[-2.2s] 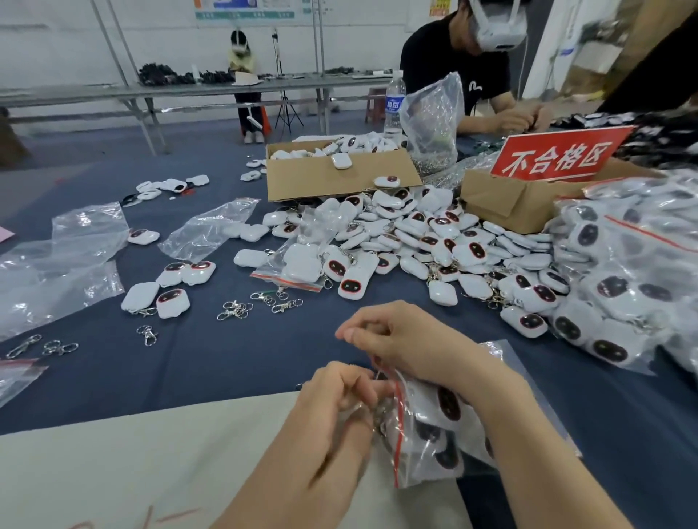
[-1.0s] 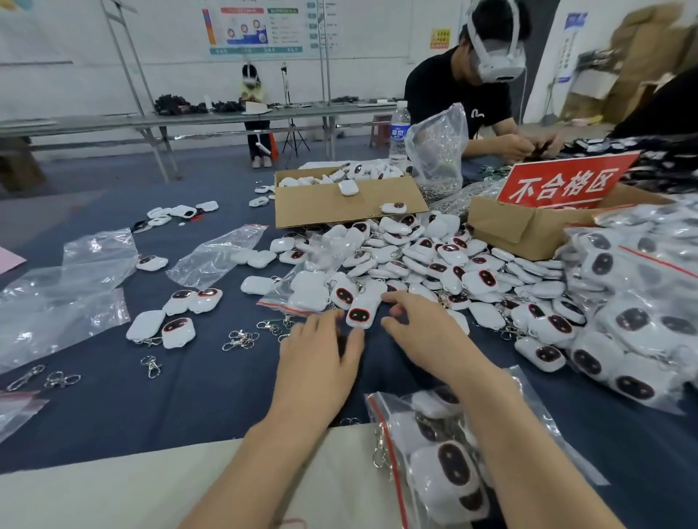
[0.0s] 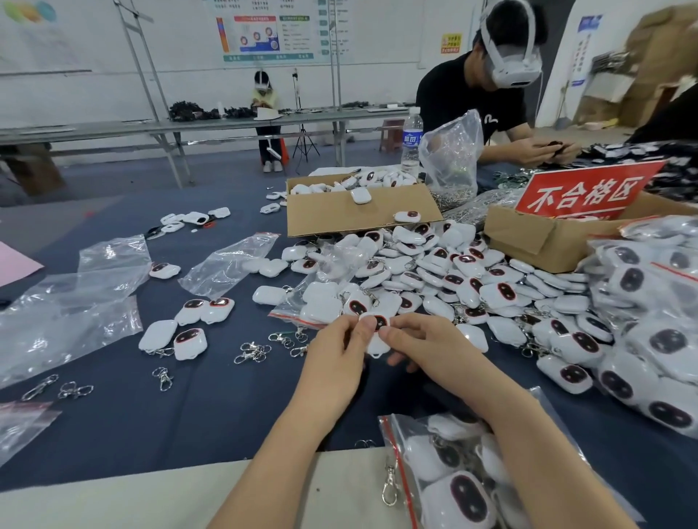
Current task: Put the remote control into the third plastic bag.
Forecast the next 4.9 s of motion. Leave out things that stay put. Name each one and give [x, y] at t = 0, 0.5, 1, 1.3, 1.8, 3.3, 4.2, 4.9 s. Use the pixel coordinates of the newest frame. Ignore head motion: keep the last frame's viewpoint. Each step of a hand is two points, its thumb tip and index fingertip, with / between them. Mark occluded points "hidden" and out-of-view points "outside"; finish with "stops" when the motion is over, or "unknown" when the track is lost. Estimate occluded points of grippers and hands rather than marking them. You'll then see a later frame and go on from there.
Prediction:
white remote control with metal key clasp: [386, 304] [386, 304] [386, 304] [386, 304] [386, 304] [389, 304] [382, 332] [385, 333]
left hand: [369, 314]/[377, 328] [378, 326]/[381, 343] [371, 319]/[387, 330] [374, 321]/[385, 335] [369, 320]/[387, 317] [395, 314]/[383, 293] [376, 325]/[389, 311] [381, 325]/[396, 312]
right hand: [379, 326]/[378, 329] [384, 328]/[379, 334] [389, 321]/[383, 320] [392, 316]/[386, 319] [390, 315]/[390, 345] [407, 309]/[405, 302] [386, 327]/[382, 329] [390, 321]/[384, 328]

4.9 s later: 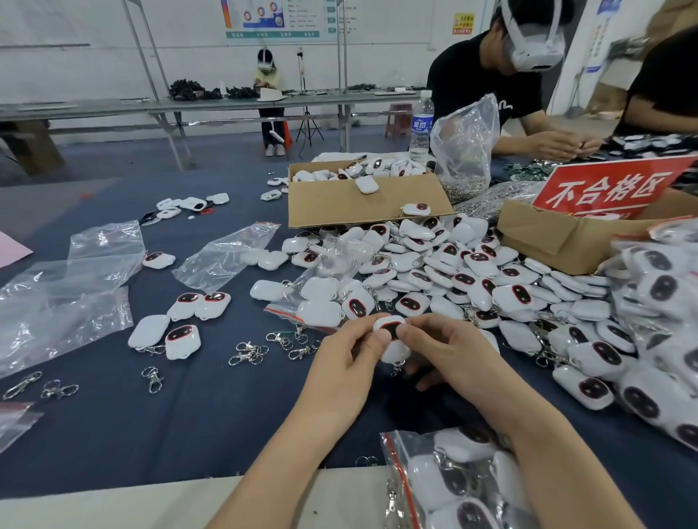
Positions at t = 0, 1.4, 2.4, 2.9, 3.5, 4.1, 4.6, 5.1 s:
clear zip bag with red strip, filled with white remotes: [460, 482] [460, 482] [460, 482] [460, 482] [460, 482] [460, 482] [491, 490] [505, 506]
white remote control with metal key clasp: [390, 337] [392, 332] [387, 320] [391, 328] [403, 328] [329, 451] [384, 492] [381, 477]
left hand: [387, 330]/[403, 315] [401, 339]/[400, 317] [391, 315]/[402, 304] [387, 338]/[394, 314] [406, 339]/[412, 311] [320, 458]/[341, 494] [376, 502]/[370, 492] [371, 490]/[364, 479]
right hand: [396, 325]/[390, 332] [401, 325]/[393, 327] [401, 326]/[391, 305] [408, 327]/[401, 309] [413, 311]/[410, 305] [474, 307]/[455, 308] [419, 407]/[401, 413] [414, 431]/[407, 438]

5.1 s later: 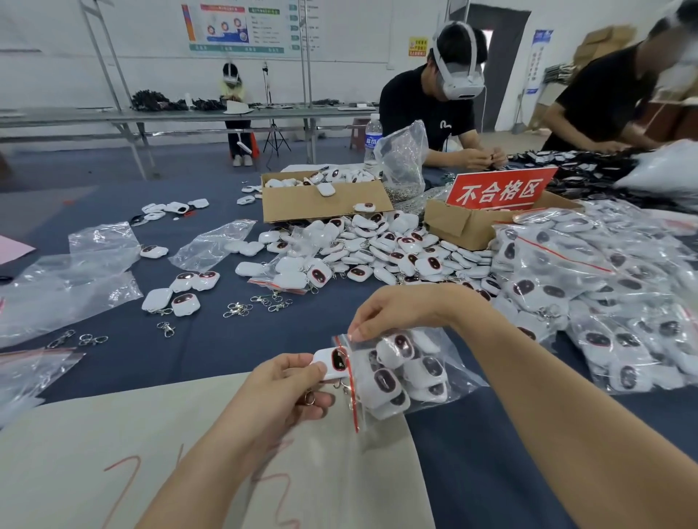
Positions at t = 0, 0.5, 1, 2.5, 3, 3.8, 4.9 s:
clear zip bag with red strip, filled with white remotes: [404, 371] [399, 374] [403, 373] [391, 379] stops
white remote control with metal key clasp: [332, 363] [335, 365] [365, 354] hidden hidden hidden hidden
white remote control with metal key clasp: hidden hidden hidden [345, 314] [367, 325] [339, 291] [338, 293]
left hand: [324, 367]/[321, 367] [325, 371]/[326, 363] [354, 357]/[350, 364] [334, 299]/[346, 286] [360, 317]/[352, 323] [341, 295]/[344, 273] [334, 287]/[340, 284]
right hand: [351, 335]/[347, 340] [348, 338]/[348, 346] [346, 336]/[345, 347] [343, 277]/[329, 259] [352, 290]/[343, 291] [343, 289]/[330, 280] [341, 288]/[330, 285]

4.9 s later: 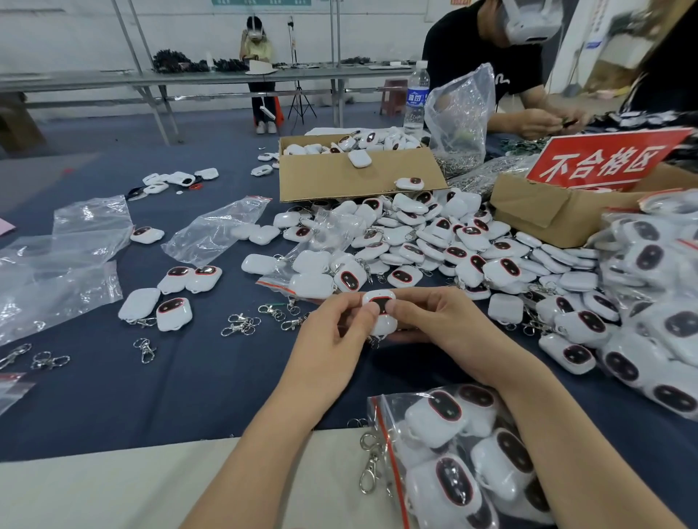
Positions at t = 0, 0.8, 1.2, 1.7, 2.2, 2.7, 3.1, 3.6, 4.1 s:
left hand: [373, 303]/[382, 297] [378, 319]/[382, 294] [379, 320]/[382, 307] [370, 305]/[375, 290] [373, 307]/[381, 302] [380, 310]/[382, 297] [377, 309]/[379, 295] [379, 304]/[381, 290] [377, 321]/[375, 278]
right hand: [384, 304]/[367, 299] [386, 305]/[372, 291] [381, 315]/[371, 298] [377, 321]/[374, 311] [378, 315]/[368, 299] [382, 312]/[373, 294] [385, 312]/[386, 300] [385, 309]/[387, 300] [389, 321]/[371, 294]

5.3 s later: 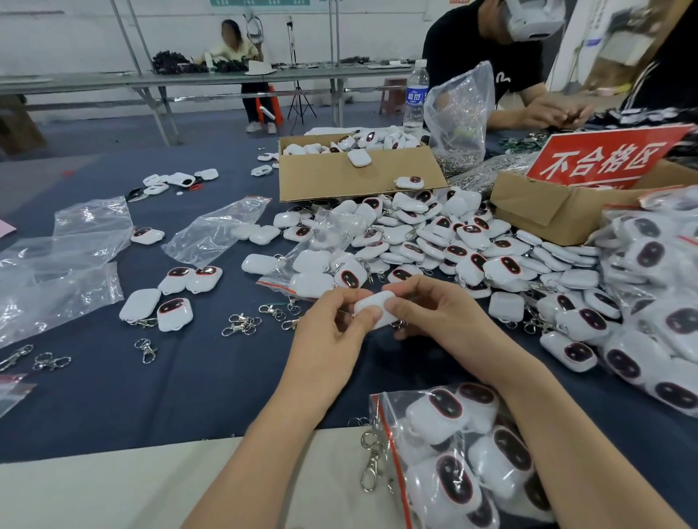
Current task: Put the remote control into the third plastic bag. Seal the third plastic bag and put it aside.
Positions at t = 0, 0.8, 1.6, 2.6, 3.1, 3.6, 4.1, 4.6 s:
clear zip bag with red strip, filled with white remotes: [460, 455] [460, 455] [460, 455] [477, 476] [504, 435] [430, 412] [382, 494] [350, 439]
white remote control with metal key clasp: [376, 309] [362, 306] [367, 302] [380, 457] hidden hidden hidden hidden
left hand: [375, 307]/[375, 294] [362, 298]/[361, 296] [351, 310]/[362, 285] [356, 443]/[361, 421] [416, 424]/[428, 353] [359, 287]/[389, 309] [263, 355]/[299, 361] [273, 341]/[295, 343]
right hand: [386, 301]/[381, 295] [374, 301]/[366, 290] [380, 321]/[383, 311] [370, 413]/[373, 418] [451, 322]/[444, 336] [556, 258]/[477, 273] [470, 317]/[428, 326] [345, 331]/[330, 352]

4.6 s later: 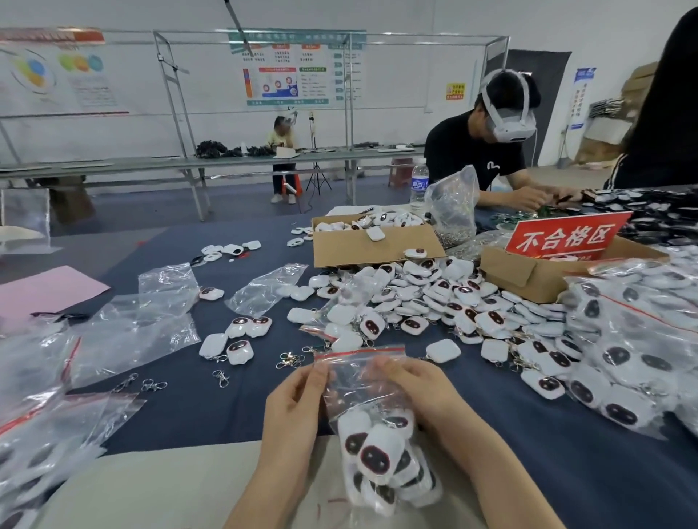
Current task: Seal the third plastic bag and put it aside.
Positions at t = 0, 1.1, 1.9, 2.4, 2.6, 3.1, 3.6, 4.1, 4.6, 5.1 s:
left hand: [322, 365]/[337, 367] [335, 366]/[344, 378] [342, 372]/[352, 375] [347, 371]/[353, 371] [347, 372]/[355, 374] [346, 373]/[354, 370] [341, 372]/[348, 370] [342, 372]/[347, 370] [342, 373]/[346, 372] [353, 378]/[358, 374]
right hand: [372, 356]/[362, 373] [366, 359]/[359, 370] [364, 362]/[356, 372] [356, 367]/[353, 377] [355, 368]/[351, 381] [358, 366]/[353, 376] [366, 364]/[358, 373] [371, 361]/[363, 370] [379, 356]/[369, 370] [366, 368]/[360, 375]

